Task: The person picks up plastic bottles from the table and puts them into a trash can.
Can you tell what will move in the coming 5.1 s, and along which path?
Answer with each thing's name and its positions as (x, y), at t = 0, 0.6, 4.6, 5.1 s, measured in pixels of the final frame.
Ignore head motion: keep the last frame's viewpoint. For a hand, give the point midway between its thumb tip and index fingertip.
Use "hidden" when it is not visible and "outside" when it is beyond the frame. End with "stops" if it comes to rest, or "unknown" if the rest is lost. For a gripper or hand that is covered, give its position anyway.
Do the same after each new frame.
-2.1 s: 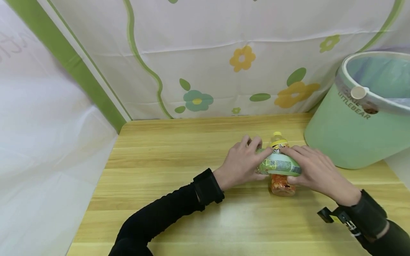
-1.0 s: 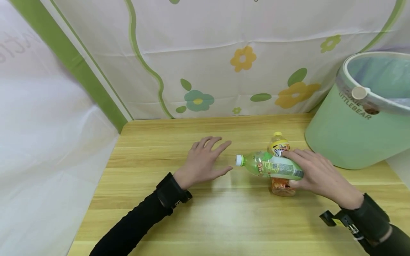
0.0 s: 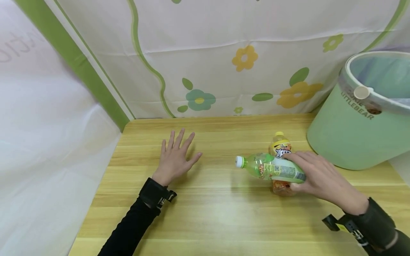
green plastic bottle with white cap: (272, 167) (290, 150) hidden (393, 88)
right hand: (288, 172) (309, 155) unknown

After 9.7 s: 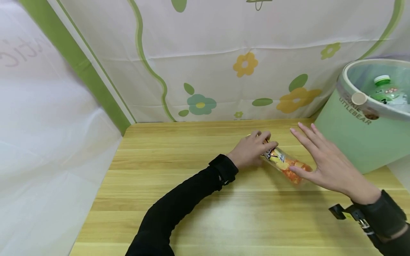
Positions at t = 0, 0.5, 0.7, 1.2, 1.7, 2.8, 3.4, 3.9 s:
yellow iced tea bottle: (279, 159) (285, 153) (287, 152) (289, 153) (292, 157) stops
left hand: (272, 153) (275, 148) (279, 149) (284, 150) (288, 153) (262, 146) (219, 140) (203, 144)
right hand: (293, 152) (297, 151) (296, 152) (297, 156) (300, 161) (301, 165) stops

